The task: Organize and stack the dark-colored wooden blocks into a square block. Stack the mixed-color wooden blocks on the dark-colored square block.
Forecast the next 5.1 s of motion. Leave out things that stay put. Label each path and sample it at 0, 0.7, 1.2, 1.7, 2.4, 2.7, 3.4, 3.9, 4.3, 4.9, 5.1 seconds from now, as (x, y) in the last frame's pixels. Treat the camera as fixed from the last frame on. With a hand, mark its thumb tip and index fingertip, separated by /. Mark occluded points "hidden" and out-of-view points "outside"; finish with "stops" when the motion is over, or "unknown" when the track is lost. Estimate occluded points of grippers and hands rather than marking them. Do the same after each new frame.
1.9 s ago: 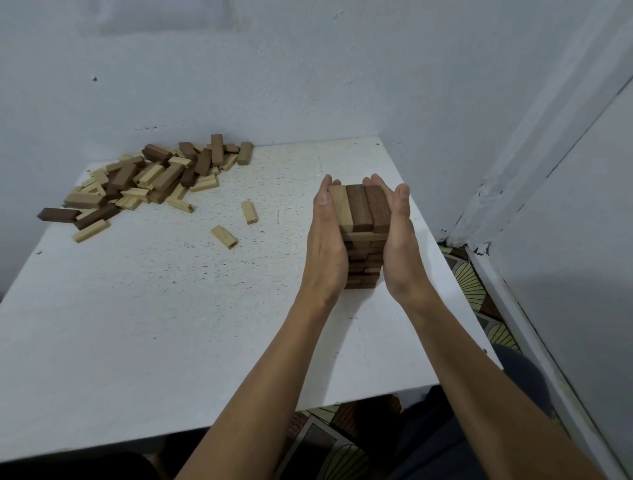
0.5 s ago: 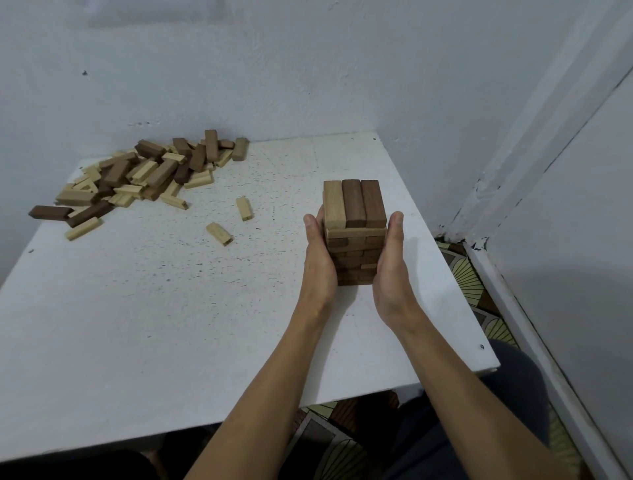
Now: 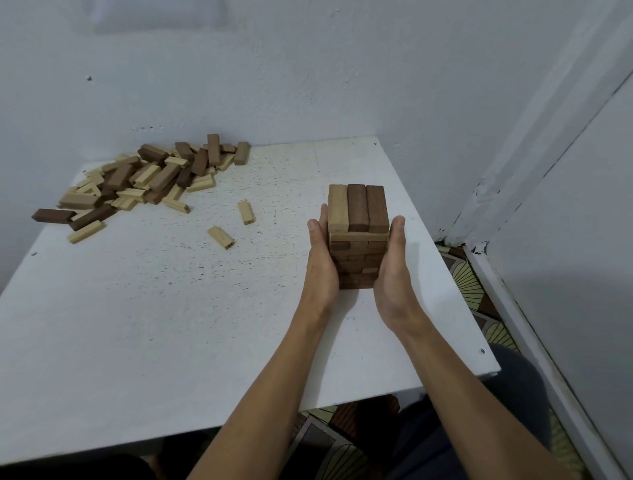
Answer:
tan wooden block: (164, 177) (164, 177) (164, 177) (164, 177) (164, 177) (164, 177) (153, 193) (144, 207) (156, 261) (167, 258) (167, 255)
dark brown wooden block: (184, 177) (184, 177) (184, 177) (184, 177) (184, 177) (184, 177) (180, 189) (177, 200) (174, 258) (183, 256) (181, 257)
medium brown wooden block: (200, 162) (200, 162) (200, 162) (200, 162) (200, 162) (200, 162) hidden hidden (190, 252) (200, 254) (197, 256)
left hand: (313, 221)/(342, 215) (315, 223)/(350, 216) (307, 195)/(317, 172) (312, 196)/(320, 175) (178, 176)/(190, 163) (136, 188)/(140, 180) (155, 180)/(159, 176) (151, 212)/(148, 201) (165, 267)/(162, 253) (193, 275)/(176, 253) (206, 273)/(177, 256)
right hand: (392, 216)/(356, 207) (390, 220)/(355, 212) (412, 187)/(381, 173) (400, 186)/(376, 172) (224, 127)/(234, 94) (167, 166)/(163, 152) (187, 183)/(191, 177) (184, 205)/(189, 199) (179, 275)/(184, 267) (206, 261)/(200, 256) (217, 255)/(193, 252)

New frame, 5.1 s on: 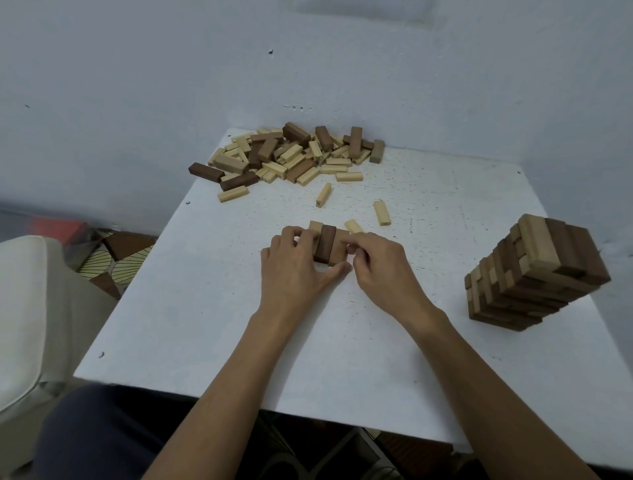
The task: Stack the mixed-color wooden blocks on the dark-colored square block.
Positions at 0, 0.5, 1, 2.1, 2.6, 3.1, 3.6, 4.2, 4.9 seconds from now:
tan wooden block: (314, 238) (328, 247) (334, 246) (551, 212) (541, 217) (549, 219) (558, 221) stops
dark brown wooden block: (325, 243) (332, 258) (333, 258) (554, 229) (544, 231) (554, 234) (567, 236) stops
medium brown wooden block: (339, 246) (338, 271) (334, 272) (553, 247) (545, 248) (550, 251) (570, 257) stops
dark brown wooden block: (239, 181) (239, 181) (239, 181) (239, 181) (239, 181) (239, 181) (239, 181) (244, 177) (282, 213)
reddish brown wooden block: (300, 170) (300, 170) (300, 170) (300, 170) (300, 170) (300, 170) (298, 171) (296, 171) (286, 226)
left hand: (348, 265)/(319, 240) (328, 282)/(328, 238) (329, 284)/(327, 249) (580, 271)/(577, 207) (579, 268)/(568, 215) (567, 269)/(567, 195) (386, 199)/(383, 172) (253, 194)/(251, 180) (288, 231)/(289, 214)
right hand: (363, 251)/(339, 241) (351, 275)/(334, 236) (346, 277)/(339, 244) (611, 275)/(606, 229) (598, 271)/(592, 235) (606, 266)/(593, 216) (406, 187)/(397, 158) (294, 180)/(298, 182) (305, 225)/(289, 216)

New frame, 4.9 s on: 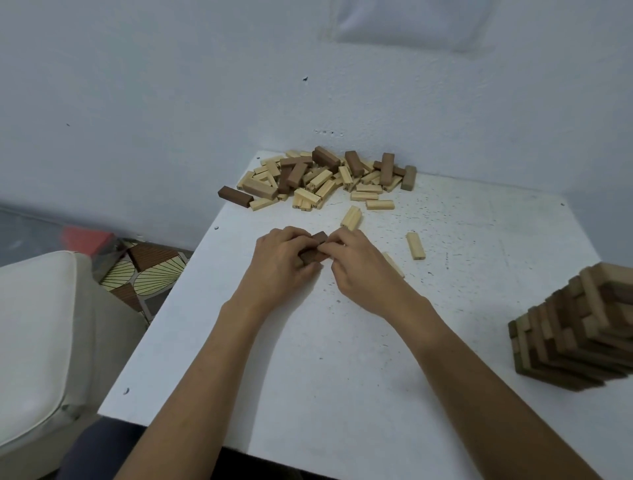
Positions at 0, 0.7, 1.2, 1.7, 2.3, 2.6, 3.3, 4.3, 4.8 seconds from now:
dark brown wooden block: (312, 242) (316, 251) (311, 249) (317, 252) (326, 256) (348, 279) (373, 321) (375, 317) (375, 326)
reddish brown wooden block: (315, 255) (321, 265) (316, 263) (322, 264) (328, 268) (351, 293) (372, 334) (372, 331) (356, 325)
tan wooden block: (296, 160) (296, 160) (294, 161) (323, 219) (324, 245) (347, 266) (371, 300) (371, 297) (389, 325)
left hand: (317, 263)/(319, 244) (309, 269)/(314, 249) (305, 266)/(310, 244) (315, 269)/(305, 233) (327, 277)/(317, 246) (347, 299)/(338, 267) (363, 304)/(353, 272) (363, 337)/(358, 274) (341, 317)/(358, 305)
right hand: (336, 258)/(319, 247) (320, 198)/(314, 191) (299, 180)/(298, 174) (338, 215)/(327, 213) (331, 265)/(326, 245) (354, 298)/(347, 277) (388, 313)/(397, 273) (385, 341)/(379, 286) (374, 355)/(381, 324)

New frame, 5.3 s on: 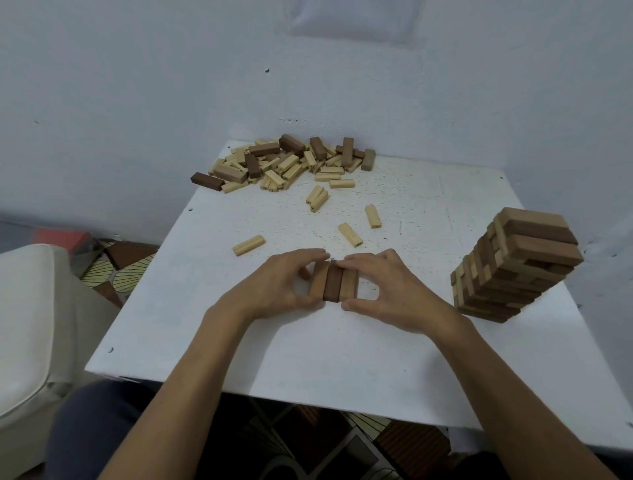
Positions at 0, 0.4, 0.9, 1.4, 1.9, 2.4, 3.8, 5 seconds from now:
dark brown wooden block: (333, 281) (333, 283) (400, 255) (565, 228) (550, 226) (549, 228) hidden hidden
reddish brown wooden block: (318, 280) (320, 281) (376, 250) (535, 223) (525, 221) stops
tan wooden block: (348, 283) (349, 284) (416, 254) (568, 228) (554, 227) (555, 230) hidden hidden
medium brown wooden block: (348, 151) (348, 151) (348, 151) (348, 151) (348, 151) (348, 151) (347, 147) (386, 153)
left hand: (323, 303)/(331, 253) (328, 304)/(335, 256) (392, 289)/(402, 210) (568, 257)/(574, 179) (552, 248)/(557, 183) (553, 256)/(558, 181) (326, 151)/(327, 142) (315, 161)/(320, 155)
right hand: (341, 303)/(336, 254) (338, 304)/(333, 264) (409, 288)/(401, 230) (586, 258)/(578, 193) (571, 253)/(562, 200) (568, 255)/(561, 196) (344, 165)/(345, 147) (368, 150)/(379, 157)

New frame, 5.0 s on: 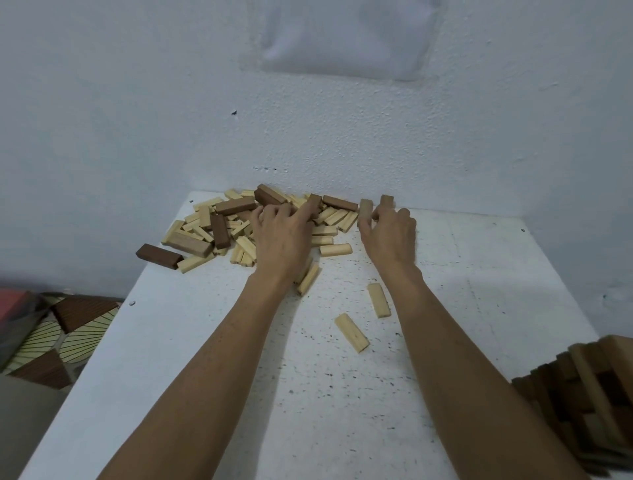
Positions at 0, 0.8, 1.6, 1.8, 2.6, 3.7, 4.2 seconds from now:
brown wooden block: (310, 207) (305, 238) (325, 417) (324, 426) (337, 419) (333, 413) (378, 435)
medium brown wooden block: (387, 205) (369, 244) (341, 427) (340, 432) (338, 427) (338, 423) (355, 431)
grayish tan wooden block: (365, 213) (348, 249) (335, 443) (332, 445) (337, 436) (338, 433) (335, 430)
left hand: (301, 223)/(307, 215) (291, 255)/(301, 239) (294, 416)/(311, 393) (328, 465)/(317, 396) (336, 470)/(316, 378) (326, 449)/(303, 368) (311, 430)/(322, 392)
right hand: (366, 205)/(378, 210) (357, 265)/(357, 244) (357, 467)/(349, 431) (354, 457)/(349, 416) (351, 459)/(355, 381) (353, 461)/(344, 381) outside/(365, 415)

